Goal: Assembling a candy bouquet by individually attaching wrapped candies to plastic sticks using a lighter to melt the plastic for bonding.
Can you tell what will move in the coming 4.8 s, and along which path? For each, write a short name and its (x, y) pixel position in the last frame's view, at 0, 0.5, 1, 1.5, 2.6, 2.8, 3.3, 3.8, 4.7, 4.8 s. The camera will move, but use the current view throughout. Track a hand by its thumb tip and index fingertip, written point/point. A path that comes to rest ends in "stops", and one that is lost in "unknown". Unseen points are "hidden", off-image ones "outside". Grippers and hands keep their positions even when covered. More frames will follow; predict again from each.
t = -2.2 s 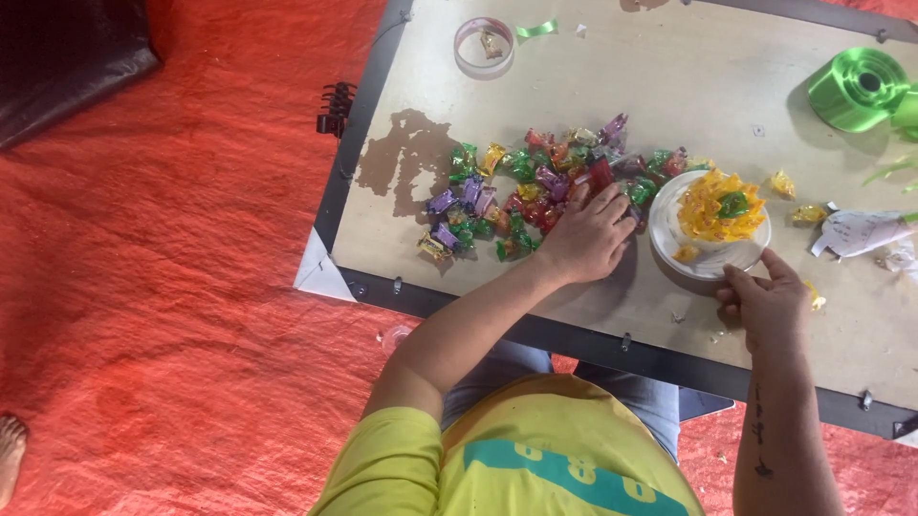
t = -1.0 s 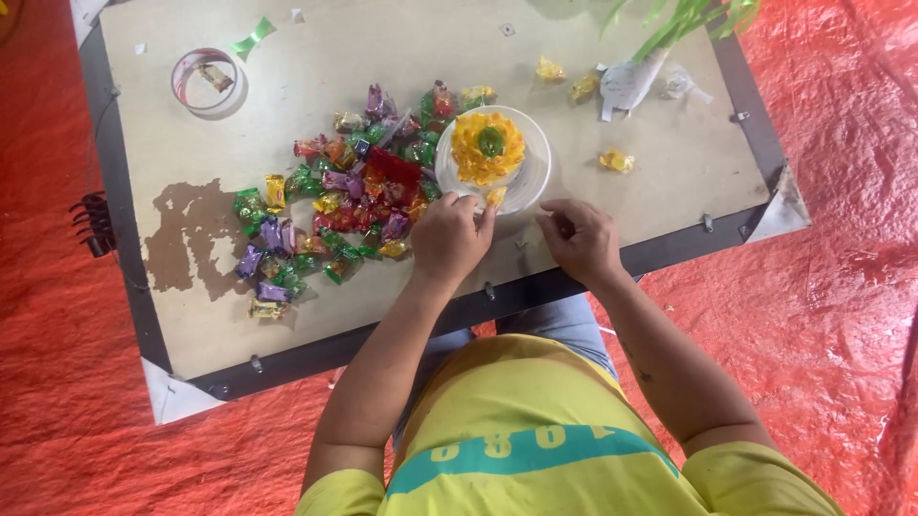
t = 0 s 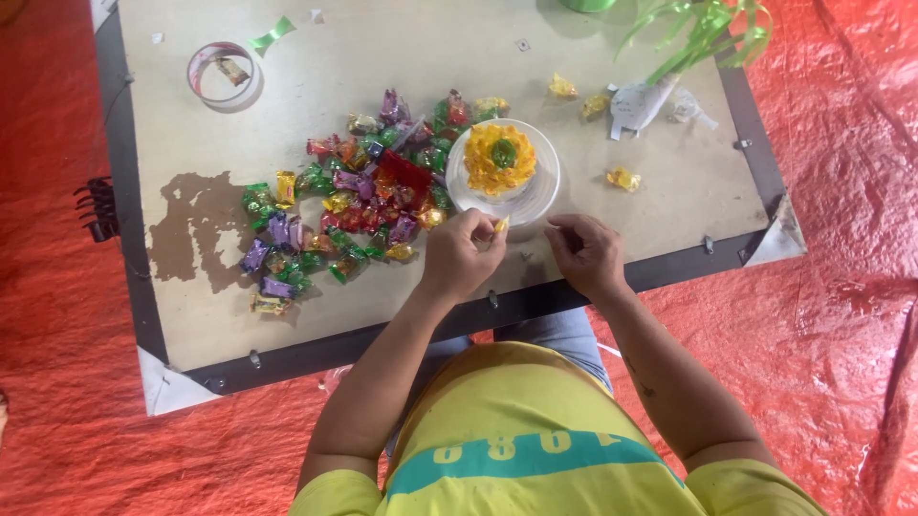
yellow wrapped candy: (501, 225) (410, 184) (399, 181) (387, 177) (364, 182) (365, 182) (398, 196) (415, 193) (397, 198) (400, 197)
translucent plastic stick: (410, 132) hidden hidden hidden (347, 112) (385, 96) (466, 177) (508, 180) (508, 164) (504, 164)
left hand: (499, 233)/(489, 238) (414, 182)/(417, 166) (433, 171)/(439, 154) (407, 175)/(406, 156) (382, 176)/(377, 159) (386, 180)/(372, 155) (419, 193)/(414, 169) (431, 189)/(431, 167) (425, 191)/(413, 166) (428, 191)/(418, 165)
right hand: (552, 227)/(551, 219) (430, 150)/(421, 136) (449, 122)/(457, 125) (441, 129)/(436, 113) (357, 147)/(350, 130) (388, 144)/(383, 124) (462, 217)/(459, 196) (508, 213)/(502, 187) (512, 195)/(507, 168) (510, 195)/(504, 164)

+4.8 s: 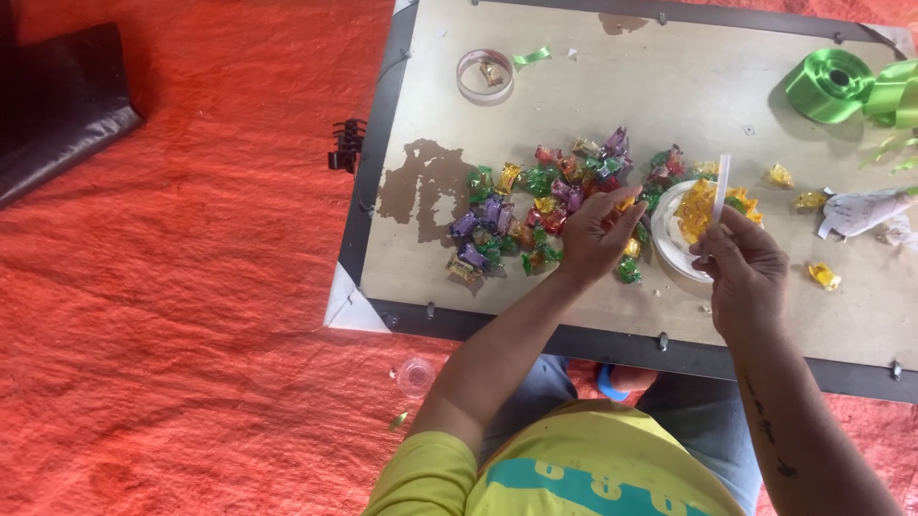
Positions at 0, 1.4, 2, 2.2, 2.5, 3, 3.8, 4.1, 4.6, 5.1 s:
yellow wrapped candy: (625, 205) (624, 233) (636, 253) (628, 260) (638, 259) (626, 281) (634, 249) (606, 240) (602, 242) (551, 216)
translucent plastic stick: (716, 209) (729, 239) (733, 247) (737, 258) (714, 266) (687, 280) (716, 272) (672, 225) (607, 225) (553, 217)
left hand: (639, 211)/(636, 189) (622, 237)/(618, 222) (628, 251)/(640, 242) (621, 256)/(632, 248) (622, 259)/(629, 251) (626, 264)/(621, 268) (643, 258)/(643, 246) (619, 249)/(614, 232) (617, 251)/(611, 238) (563, 222)/(558, 212)
right hand: (715, 235)/(714, 210) (743, 263)/(741, 241) (699, 261)/(696, 250) (688, 253)/(678, 239) (652, 253)/(648, 241) (631, 275)/(629, 268) (666, 257)/(666, 258) (658, 249)/(654, 236) (621, 238)/(618, 230) (623, 176)/(618, 163)

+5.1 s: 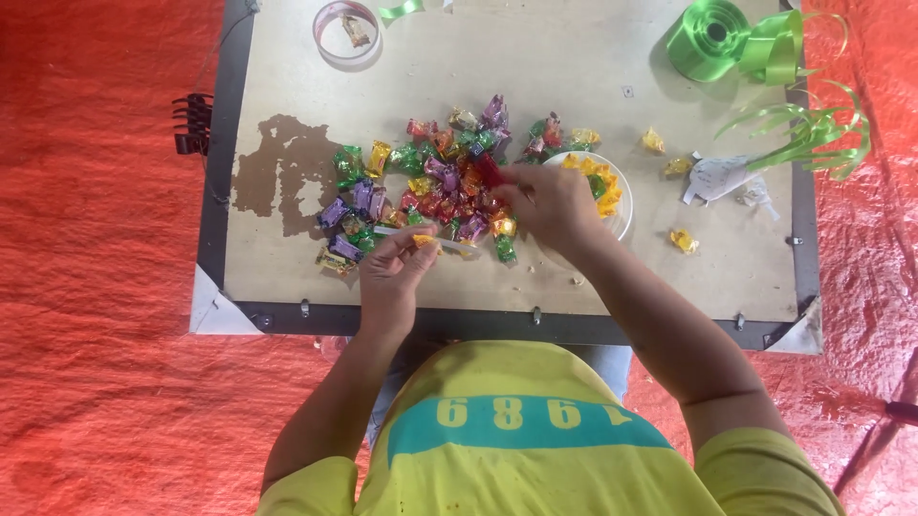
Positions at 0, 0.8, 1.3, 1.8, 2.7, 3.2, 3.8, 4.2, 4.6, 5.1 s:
yellow wrapped candy: (425, 239) (440, 247) (455, 245) (458, 244) (457, 243) (454, 243) (441, 226) (479, 243) (483, 245) (487, 248)
translucent plastic stick: (426, 241) (441, 248) (459, 249) (463, 246) (461, 245) (459, 245) (447, 225) (481, 239) (485, 241) (488, 242)
red lighter: (492, 173) (543, 173) (556, 253) (549, 247) (565, 243) (568, 235) (530, 259) (535, 286) stops
left hand: (436, 247)/(433, 233) (449, 253)/(447, 238) (466, 250)/(464, 236) (469, 251)/(466, 237) (468, 252)/(466, 239) (461, 249)/(458, 234) (453, 238)/(451, 218) (487, 253)/(487, 231) (490, 255)/(489, 233) (495, 260)/(494, 238)
right hand: (502, 189)/(499, 173) (537, 181)/(539, 143) (562, 256)/(546, 233) (553, 260)/(544, 233) (573, 258)/(560, 232) (574, 252)/(567, 223) (539, 253)/(519, 251) (548, 254)/(518, 293) (564, 251)/(524, 296) (553, 260)/(523, 293)

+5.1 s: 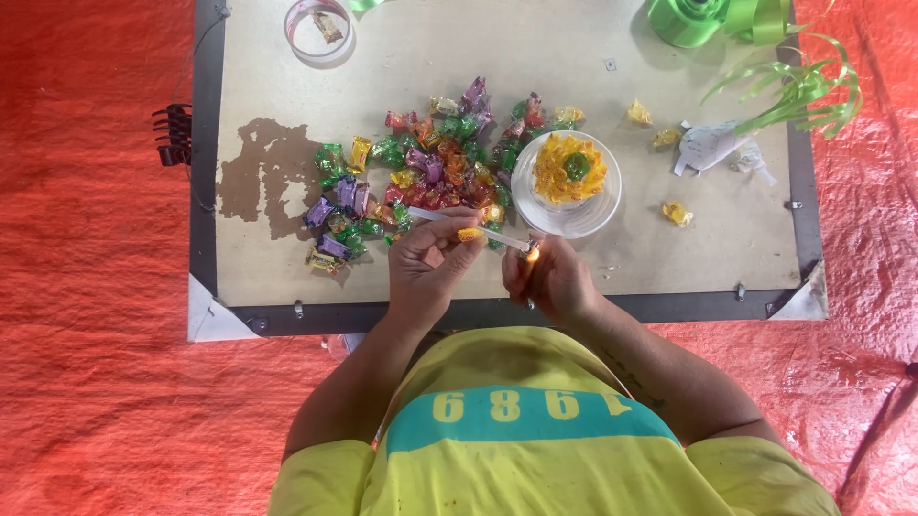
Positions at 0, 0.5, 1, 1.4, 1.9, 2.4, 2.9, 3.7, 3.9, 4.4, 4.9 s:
yellow wrapped candy: (469, 234) (477, 240) (475, 239) (468, 239) (467, 236) (415, 213) (473, 239) (504, 261) (503, 262) (511, 264) (519, 284)
translucent plastic stick: (469, 228) (473, 233) (471, 232) (465, 231) (466, 232) (419, 213) (468, 227) (585, 207) (575, 214) (565, 212) (553, 230)
red lighter: (528, 268) (528, 266) (527, 266) (526, 266) (525, 268) (493, 260) (503, 256) stops
left hand: (478, 245)/(476, 223) (487, 249)/(485, 226) (488, 248)/(485, 225) (478, 248)/(476, 226) (474, 247)/(474, 224) (416, 217)/(415, 198) (486, 246)/(484, 228) (501, 268)/(510, 267) (505, 266)/(497, 273) (513, 274)/(507, 274) (517, 295)/(517, 299)
right hand: (540, 240)/(512, 276) (539, 235)/(510, 275) (541, 233)/(514, 277) (540, 236)/(513, 277) (542, 230)/(511, 274) (481, 264)/(487, 246) (495, 243)/(492, 225) (541, 236)/(539, 229) (541, 247)/(534, 243) (535, 247)/(526, 242) (525, 261)/(519, 253)

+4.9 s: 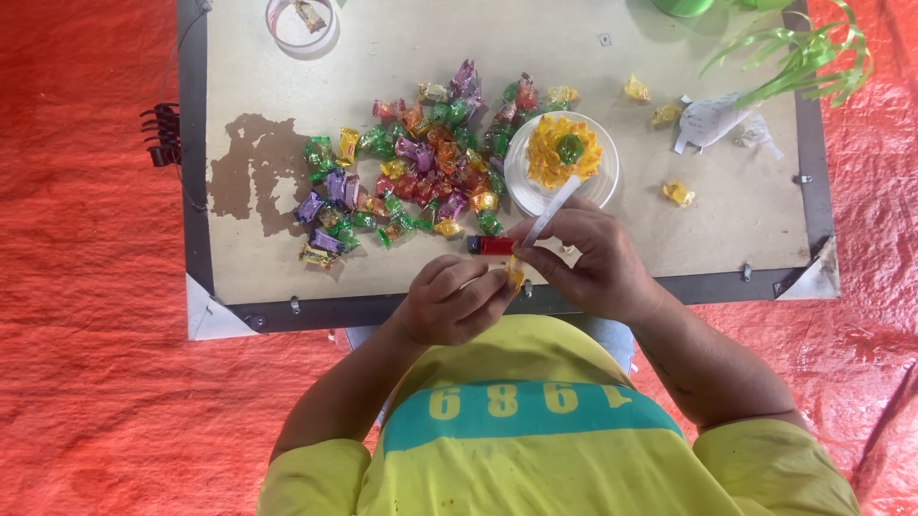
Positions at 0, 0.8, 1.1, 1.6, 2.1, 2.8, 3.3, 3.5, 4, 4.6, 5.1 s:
yellow wrapped candy: (515, 272) (521, 276) (515, 272) (506, 275) (479, 266) (489, 253) (441, 225) (443, 226) (451, 222) (470, 219) (485, 226)
translucent plastic stick: (548, 216) (555, 210) (557, 211) (639, 185) (531, 204) (477, 233) (434, 214) (436, 215) (446, 208) (468, 204) (476, 206)
red lighter: (493, 245) (493, 245) (493, 245) (493, 245) (493, 245) (491, 244) (489, 243) (487, 251) (531, 256) (498, 276) (515, 273)
left hand: (514, 284)/(514, 288) (515, 278)/(515, 280) (516, 279)/(512, 279) (506, 280)/(500, 276) (484, 268)/(479, 258) (489, 259)/(483, 256) (440, 229)/(435, 227) (440, 229)/(439, 225) (448, 223)/(448, 217) (471, 223)/(464, 217) (485, 230)/(478, 223)
right hand: (520, 250)/(514, 242) (536, 232)/(531, 237) (546, 224)/(538, 229) (616, 199)/(617, 190) (517, 230)/(515, 229) (493, 260)/(485, 258) (488, 270)/(486, 241) (484, 258)/(484, 235) (538, 268)/(519, 239) (506, 284)/(487, 272) (521, 243)/(499, 281)

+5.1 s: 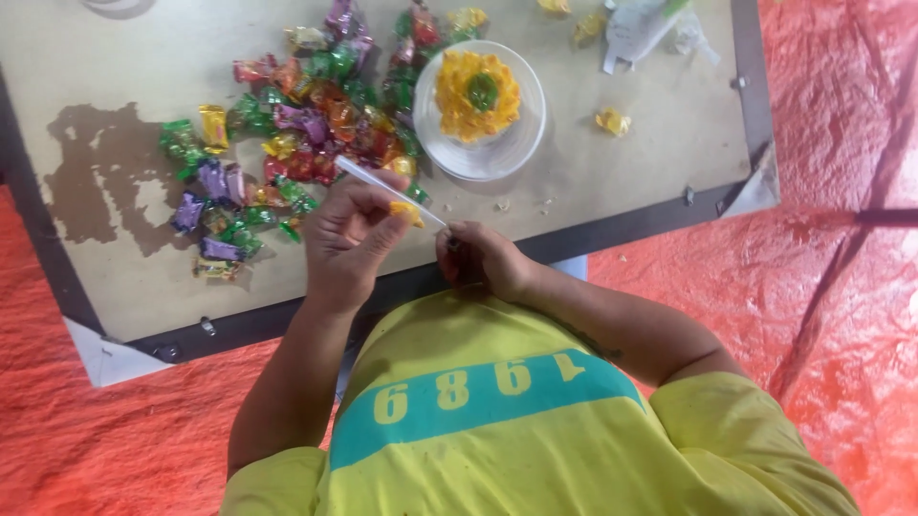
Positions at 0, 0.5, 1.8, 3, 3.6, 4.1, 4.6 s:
yellow wrapped candy: (406, 214) (407, 223) (410, 233) (352, 209) (439, 240) (473, 266) (471, 271)
translucent plastic stick: (392, 192) (392, 205) (397, 215) (333, 194) (430, 189) (519, 170) (504, 185)
red lighter: (456, 254) (453, 255) (448, 258) (417, 239) (436, 239) stops
left hand: (406, 218)/(397, 211) (406, 230)/(400, 221) (411, 240)/(405, 233) (356, 214)/(350, 209) (442, 244)/(431, 234) (466, 275)/(471, 276) (465, 277)/(468, 274)
right hand: (458, 217)/(442, 262) (457, 215)/(438, 260) (462, 218)/(436, 264) (424, 240)/(422, 213) (453, 196)/(438, 184) (498, 210)/(498, 188) (485, 223)/(482, 206)

